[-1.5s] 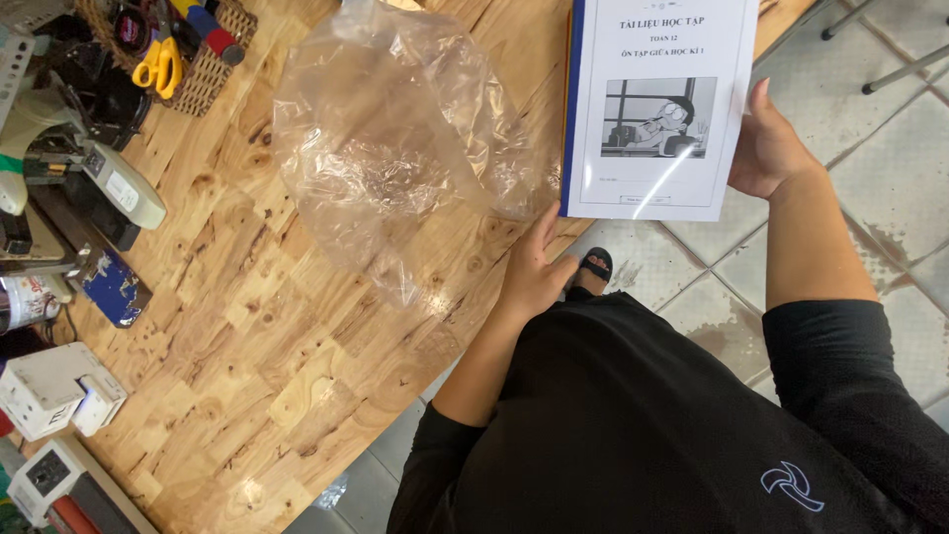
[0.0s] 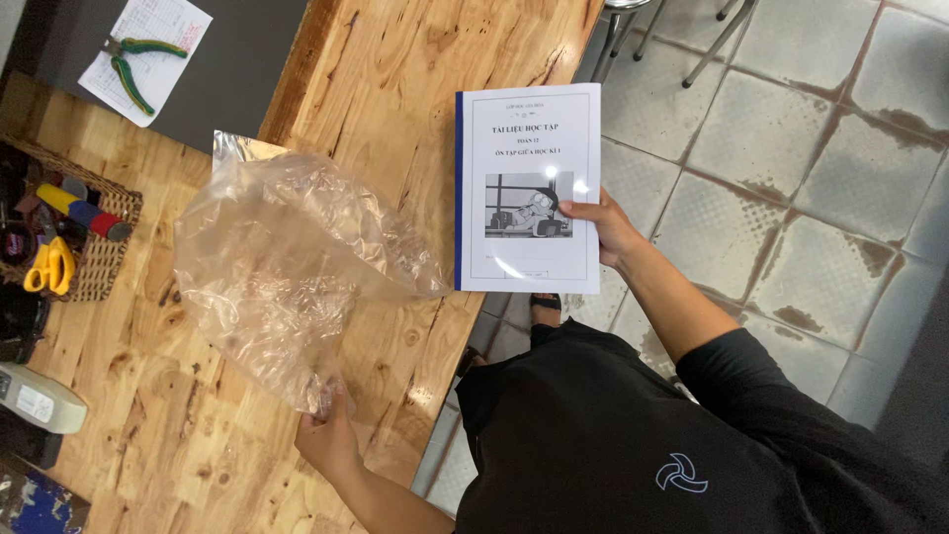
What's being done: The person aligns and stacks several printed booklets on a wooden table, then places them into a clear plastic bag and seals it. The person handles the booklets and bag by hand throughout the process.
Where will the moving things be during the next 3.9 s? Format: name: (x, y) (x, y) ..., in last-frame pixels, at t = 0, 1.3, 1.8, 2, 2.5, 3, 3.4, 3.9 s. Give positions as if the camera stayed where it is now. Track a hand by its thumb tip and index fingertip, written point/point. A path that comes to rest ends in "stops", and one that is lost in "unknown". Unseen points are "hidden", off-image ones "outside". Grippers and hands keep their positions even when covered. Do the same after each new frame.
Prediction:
stack of bound booklets: (528, 188) (565, 199) (602, 221) (610, 245) (527, 263) (518, 291) (528, 263) (520, 243)
clear plastic bag: (297, 267) hidden hidden hidden (391, 149) (443, 184) (426, 222) (387, 236)
right hand: (563, 205)/(553, 185) (633, 234)/(597, 205) (683, 254)/(638, 211) (687, 267)/(637, 222) (587, 293)/(541, 259) (568, 329)/(531, 296) (570, 296)/(538, 275) (566, 261)/(545, 246)

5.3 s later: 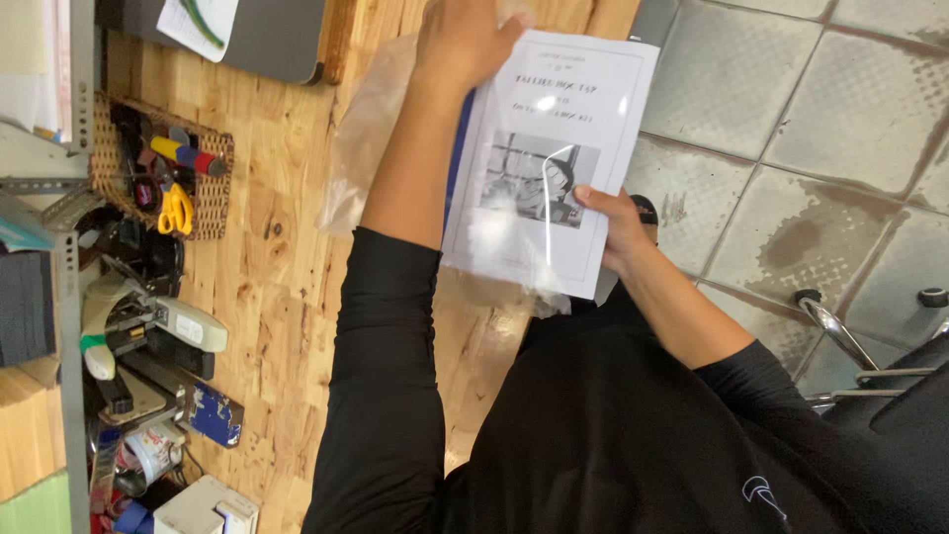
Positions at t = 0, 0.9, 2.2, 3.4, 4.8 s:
stack of bound booklets: (549, 163) (484, 116) (409, 102) (453, 101) (445, 56)
clear plastic bag: hidden (470, 119) (493, 102) (490, 118) (462, 74)
right hand: (581, 192)/(563, 171) (553, 139)/(534, 132) (514, 103)/(486, 111) (532, 120)/(509, 127) (497, 84)/(488, 75)

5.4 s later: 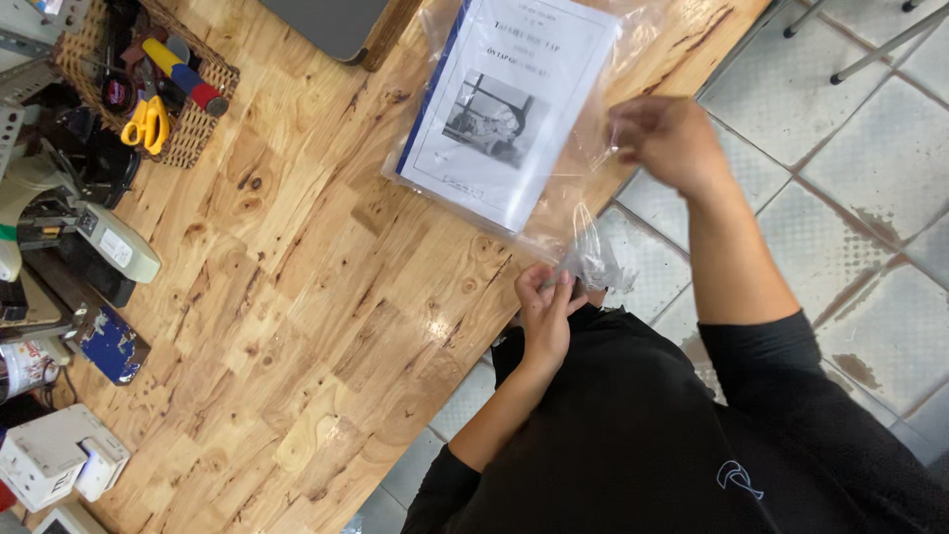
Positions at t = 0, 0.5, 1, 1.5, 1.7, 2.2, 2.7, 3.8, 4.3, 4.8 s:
stack of bound booklets: (504, 107) (504, 107) (504, 107) (504, 107) (499, 123) (494, 151) (468, 163) (410, 186) (427, 232) (392, 161)
clear plastic bag: (519, 126) (500, 117) (485, 110) (484, 118) (485, 127) (490, 158) (475, 167) (399, 155) (405, 194) (394, 159)
left hand: (562, 276)/(546, 268) (593, 271)/(586, 266) (514, 277)/(510, 275) (470, 262)/(475, 253) (444, 268)/(457, 253) (384, 272)/(399, 279) (428, 297)/(413, 286) (149, 187)/(165, 184) (134, 204)/(145, 194) (252, 294)/(229, 270)
right hand: (621, 127)/(620, 104) (638, 20)/(645, 0) (642, 42)/(647, 37) (626, 60)/(624, 62) (637, 88)/(633, 89) (635, 218)/(631, 214) (591, 266)/(624, 222) unknown

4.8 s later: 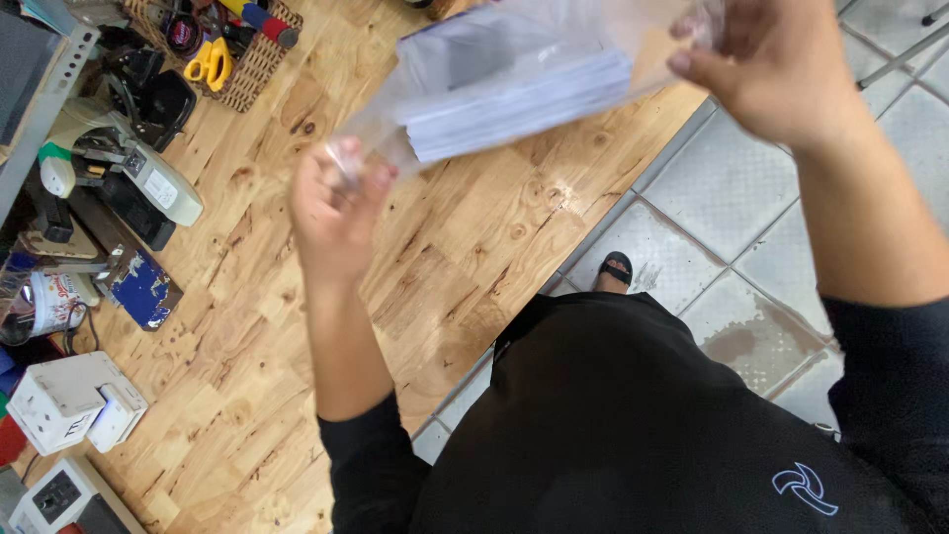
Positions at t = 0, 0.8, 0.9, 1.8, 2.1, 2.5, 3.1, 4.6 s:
stack of bound booklets: (512, 82) (535, 116) (535, 116) (525, 117) (521, 114) (519, 107) (522, 104) outside
clear plastic bag: (512, 82) (552, 144) (552, 144) (531, 143) (528, 136) (527, 128) (528, 122) outside
left hand: (378, 180)/(355, 159) (406, 285)/(388, 260) (383, 231)/(372, 217) (498, 216)/(430, 150) (503, 213)/(451, 169) (494, 207)/(447, 172) (497, 204)/(442, 170) (477, 135)/(407, 109)

